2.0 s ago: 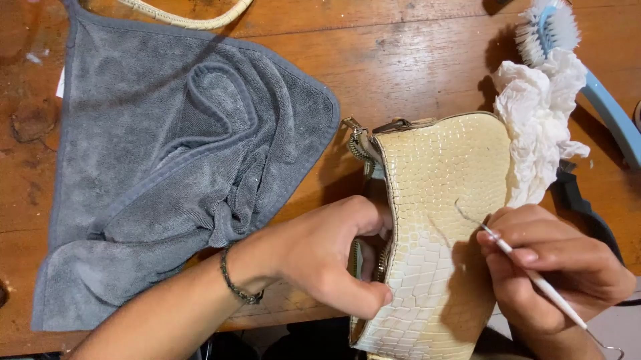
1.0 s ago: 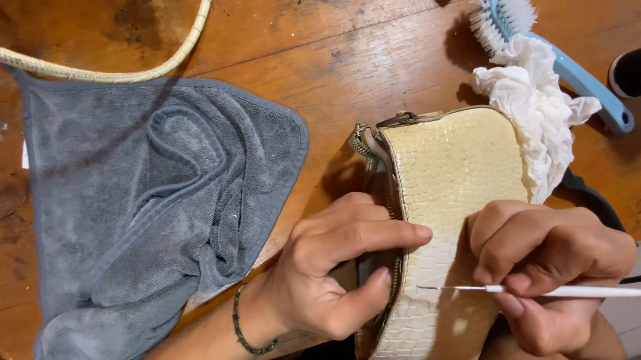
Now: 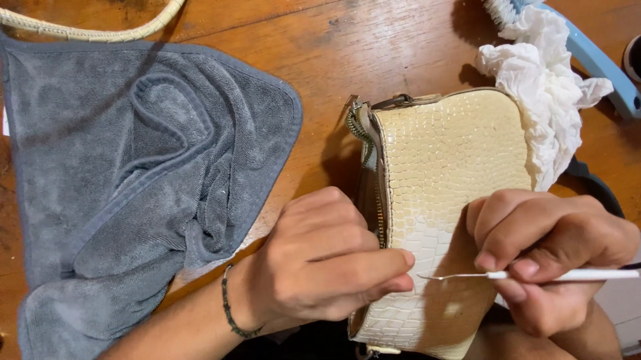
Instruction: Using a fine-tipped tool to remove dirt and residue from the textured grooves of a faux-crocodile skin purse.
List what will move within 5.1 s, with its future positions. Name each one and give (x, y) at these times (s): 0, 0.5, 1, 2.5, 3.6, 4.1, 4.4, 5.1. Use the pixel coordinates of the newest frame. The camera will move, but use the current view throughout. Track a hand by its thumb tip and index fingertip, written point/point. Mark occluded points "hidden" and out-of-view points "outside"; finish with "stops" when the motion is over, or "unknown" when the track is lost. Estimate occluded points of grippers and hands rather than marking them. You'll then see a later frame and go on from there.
cream faux-crocodile purse: (441, 215) (441, 215) (437, 212) (432, 198) (425, 193) stops
white-handled metal pick: (546, 275) (542, 289) (522, 303) (564, 322) (509, 282) (508, 283) (508, 282) (508, 273)
left hand: (415, 281)/(410, 260) (351, 229)/(350, 254) (371, 263)/(337, 264) (383, 211)/(374, 226) (362, 238)/(329, 249) stops
right hand: (496, 282)/(527, 278) (491, 289)/(517, 283) (465, 302)/(483, 295) (500, 320)/(552, 316) (462, 284)/(473, 272) (464, 287)/(472, 273) (465, 284)/(475, 274) (461, 282)/(481, 274)

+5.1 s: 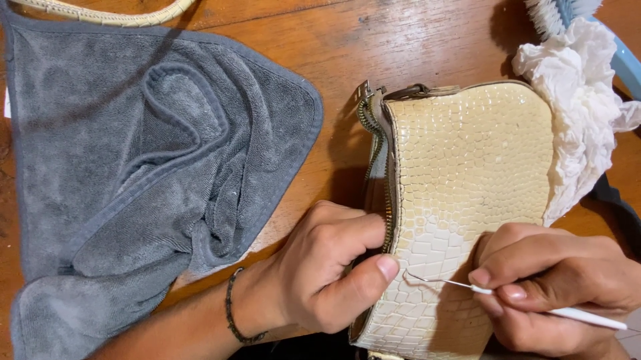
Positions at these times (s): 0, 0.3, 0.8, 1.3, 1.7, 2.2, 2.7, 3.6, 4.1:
white-handled metal pick: (539, 305) (538, 304) (538, 305) (537, 305) (538, 304) (538, 304) (571, 308) (564, 313) (555, 308)
left hand: (393, 262)/(352, 268) (392, 261)/(352, 268) (392, 260)/(352, 268) (393, 262)/(352, 268) (391, 263)/(353, 268) (392, 260)/(352, 269) (367, 254)/(409, 245) (427, 306)/(396, 275) (394, 286)/(386, 264)
right hand: (485, 307)/(509, 303) (482, 305)/(505, 300) (486, 312)/(508, 303) (485, 310)/(508, 303) (485, 306)/(508, 302) (486, 307)/(509, 303) (518, 303)/(557, 302) (510, 311)/(548, 313) (499, 300)/(532, 309)

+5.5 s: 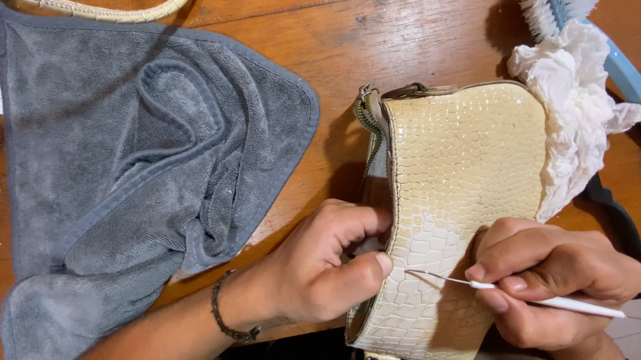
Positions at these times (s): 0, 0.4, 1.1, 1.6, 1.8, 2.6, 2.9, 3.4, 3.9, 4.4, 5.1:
white-handled metal pick: (537, 298) (535, 298) (537, 297) (539, 304) (538, 304) (537, 302) (536, 300) (543, 308) (539, 306) (538, 305) (536, 313)
left hand: (388, 262)/(353, 266) (388, 262)/(350, 266) (389, 260)/(352, 266) (387, 262)/(354, 268) (388, 262)/(353, 267) (387, 260)/(353, 265) (388, 261)/(353, 267) (385, 289)/(356, 269) (387, 285)/(361, 272) (381, 287)/(369, 277) (380, 288)/(368, 277)
right hand: (485, 297)/(510, 294) (484, 295)/(511, 295) (485, 299)/(509, 293) (487, 303)/(512, 306) (485, 302)/(513, 306) (486, 298)/(514, 304) (485, 301)/(510, 301) (497, 312)/(493, 303) (491, 316)/(487, 302) (492, 316)/(485, 303) (477, 317)/(484, 312)

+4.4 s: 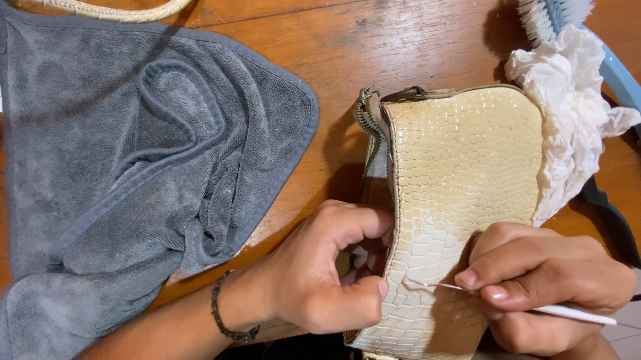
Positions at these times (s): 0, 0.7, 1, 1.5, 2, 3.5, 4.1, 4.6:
left hand: (382, 287)/(370, 277) (380, 288)/(368, 277) (384, 289)/(372, 279) (381, 290)/(368, 277) (381, 286)/(352, 274) (380, 288)/(358, 275) stops
right hand: (491, 316)/(484, 303) (476, 318)/(482, 313) (477, 315)/(485, 312) (478, 319)/(485, 309) (478, 321)/(481, 309) (480, 320)/(494, 315) (482, 317)/(492, 313) (486, 317)/(493, 309)

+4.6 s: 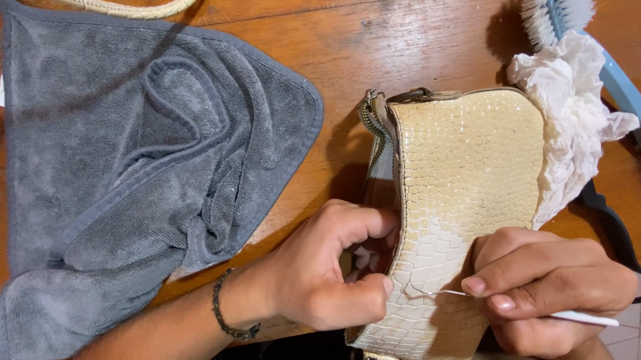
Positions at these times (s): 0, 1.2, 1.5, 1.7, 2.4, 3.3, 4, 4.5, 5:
white-handled metal pick: (541, 310) (541, 310) (541, 312) (547, 309) (551, 306) (537, 317) (532, 332) (535, 314) (535, 313)
left hand: (384, 285)/(362, 273) (384, 285)/(362, 273) (383, 287)/(357, 273) (383, 287)/(361, 274) (405, 261)/(356, 271) (397, 251)/(377, 272) stops
right hand: (488, 317)/(495, 309) (492, 322)/(493, 309) (486, 319)/(492, 309) (501, 313)/(505, 304) (531, 317)/(545, 296) (487, 334)/(502, 316) (490, 351)/(505, 344) (503, 334)/(522, 326) (485, 335)/(512, 329)

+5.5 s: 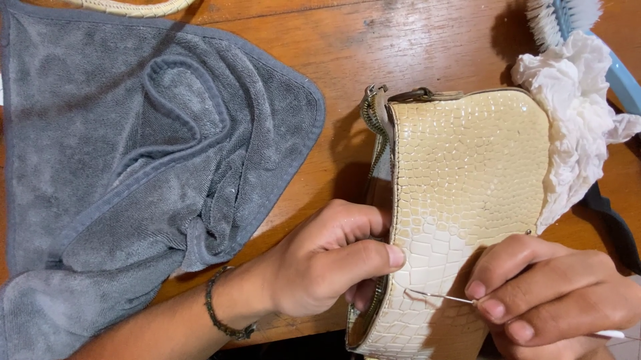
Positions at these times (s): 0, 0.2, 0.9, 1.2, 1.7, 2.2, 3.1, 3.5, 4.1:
right hand: (494, 342)/(518, 337) (493, 333)/(523, 339) (492, 338)/(520, 336) (489, 326)/(522, 332) (491, 332)/(522, 336) (502, 336)/(523, 339) (494, 327)/(526, 339) (495, 329)/(522, 337) (499, 338)/(524, 338)

